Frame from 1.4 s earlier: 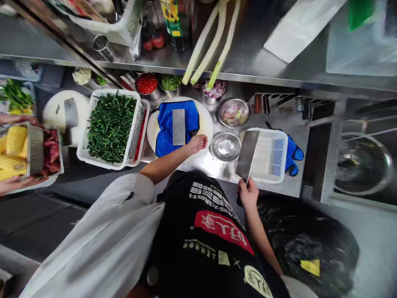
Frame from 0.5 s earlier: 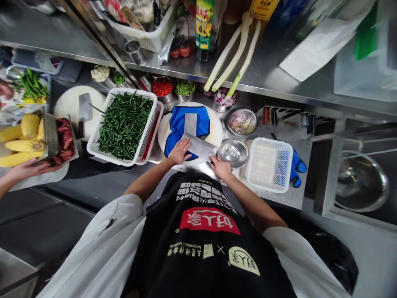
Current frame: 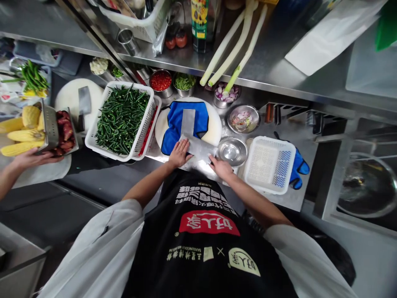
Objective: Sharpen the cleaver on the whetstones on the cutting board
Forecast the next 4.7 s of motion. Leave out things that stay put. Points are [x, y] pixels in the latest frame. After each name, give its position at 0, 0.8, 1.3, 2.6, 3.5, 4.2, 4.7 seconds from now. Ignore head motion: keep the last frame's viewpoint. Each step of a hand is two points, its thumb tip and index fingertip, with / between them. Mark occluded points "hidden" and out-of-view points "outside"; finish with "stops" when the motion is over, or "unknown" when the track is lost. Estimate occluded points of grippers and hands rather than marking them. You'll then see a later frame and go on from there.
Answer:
steel cleaver with black handle: [200, 150] [200, 150] [198, 134] [199, 140] [199, 127] [198, 132] [195, 124]
left hand: [191, 154]/[188, 141] [192, 152]/[189, 139] [189, 145]/[186, 133] [190, 148]/[186, 136] [191, 143]/[186, 130] [189, 143]/[186, 130] [187, 140]/[183, 128]
right hand: [209, 163]/[208, 154] [210, 164]/[209, 154] [209, 152]/[207, 142] [210, 151]/[210, 143] [210, 146]/[210, 137] [208, 146]/[208, 138] [206, 142]/[207, 133]

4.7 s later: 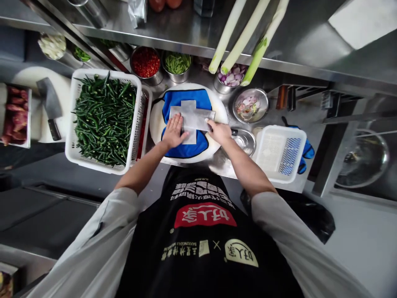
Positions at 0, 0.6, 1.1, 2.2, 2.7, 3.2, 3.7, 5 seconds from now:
steel cleaver with black handle: [196, 118] [202, 151] [202, 138] [199, 144] [200, 147] [195, 132] [193, 118] [201, 120]
left hand: [189, 140]/[182, 125] [193, 158]/[188, 141] [193, 150]/[189, 135] [190, 153]/[185, 138] [192, 157]/[186, 142] [189, 147]/[183, 133] [187, 138]/[180, 123] [194, 139]/[189, 124]
right hand: [210, 139]/[209, 128] [214, 156]/[213, 147] [214, 151]/[214, 141] [212, 151]/[210, 141] [213, 154]/[211, 145] [210, 143]/[208, 133] [208, 135]/[207, 124] [215, 140]/[215, 129]

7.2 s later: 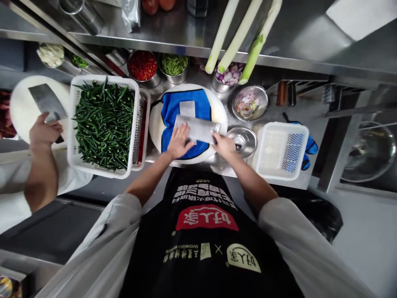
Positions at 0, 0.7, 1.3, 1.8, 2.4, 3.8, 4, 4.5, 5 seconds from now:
steel cleaver with black handle: [201, 130] [195, 127] [196, 144] [196, 148] [192, 119] [202, 154] [194, 120] [192, 126] [194, 150]
left hand: [195, 145]/[189, 130] [190, 144]/[184, 129] [189, 155]/[184, 140] [189, 158]/[183, 143] [187, 142]/[180, 126] [193, 161]/[190, 145] [189, 142]/[183, 126] [187, 146]/[181, 131] [188, 158]/[182, 144]
right hand: [215, 147]/[214, 136] [211, 142]/[209, 130] [212, 151]/[208, 141] [211, 152]/[207, 143] [208, 137]/[205, 126] [215, 159]/[213, 149] [209, 139]/[208, 127] [209, 140]/[205, 129] [210, 150]/[205, 141]

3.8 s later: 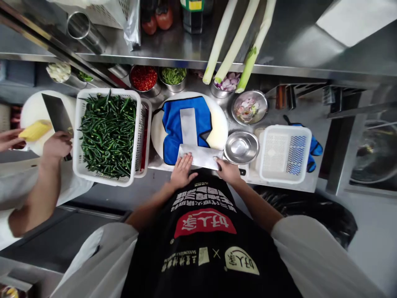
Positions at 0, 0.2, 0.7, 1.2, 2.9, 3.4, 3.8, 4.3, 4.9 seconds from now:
steel cleaver with black handle: [203, 157] [195, 124] [193, 130] [196, 153] [206, 151] [201, 133] [201, 136] [198, 124] [201, 152]
left hand: [195, 165]/[191, 149] [190, 146]/[184, 130] [188, 149]/[182, 135] [190, 162]/[184, 148] [198, 162]/[195, 146] [194, 150]/[190, 135] [193, 152]/[190, 138] [191, 144]/[188, 130] [193, 163]/[190, 148]
right hand: [217, 162]/[214, 152] [210, 142]/[209, 130] [210, 143]/[206, 132] [212, 153]/[207, 144] [220, 159]/[218, 149] [216, 149]/[215, 138] [217, 149]/[214, 139] [214, 143]/[212, 131] [216, 158]/[212, 148]

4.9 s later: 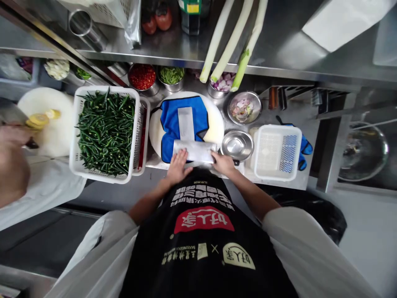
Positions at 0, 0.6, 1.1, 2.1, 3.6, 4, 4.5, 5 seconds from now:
steel cleaver with black handle: [198, 151] [190, 135] [190, 123] [204, 159] [197, 147] [197, 155] [197, 146] [191, 123]
left hand: [190, 162]/[187, 147] [186, 151]/[181, 138] [185, 144]/[180, 131] [196, 163]/[194, 149] [189, 159]/[185, 144] [189, 162]/[186, 149] [189, 159]/[185, 145] [185, 146]/[182, 132]
right hand: [212, 158]/[209, 147] [207, 145]/[203, 135] [206, 140]/[203, 129] [217, 162]/[216, 153] [211, 154]/[208, 144] [211, 158]/[208, 148] [211, 153]/[208, 144] [207, 141]/[205, 131]

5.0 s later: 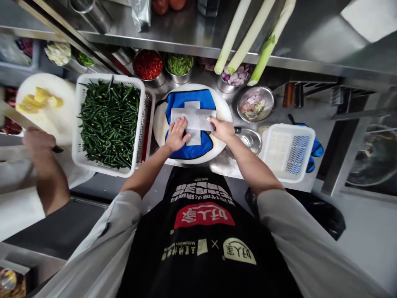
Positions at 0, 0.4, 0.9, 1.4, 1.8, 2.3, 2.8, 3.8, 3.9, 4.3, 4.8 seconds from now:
steel cleaver with black handle: [197, 119] [195, 118] [207, 123] [210, 124] [191, 134] [192, 146] [190, 135] [191, 135] [194, 155] [193, 155] [189, 138]
left hand: [191, 143]/[187, 129] [188, 138]/[184, 125] [211, 167]/[208, 163] [193, 158]/[191, 147] [173, 155]/[173, 143] [179, 157]/[181, 143] [177, 153]/[179, 140] [176, 153]/[180, 140] [178, 161]/[182, 148] [178, 163]/[181, 150] [176, 155]/[178, 141]
right hand: [213, 139]/[212, 128] [211, 135]/[208, 123] [211, 144]/[210, 146] [219, 135]/[219, 133] [210, 129]/[215, 133] unknown

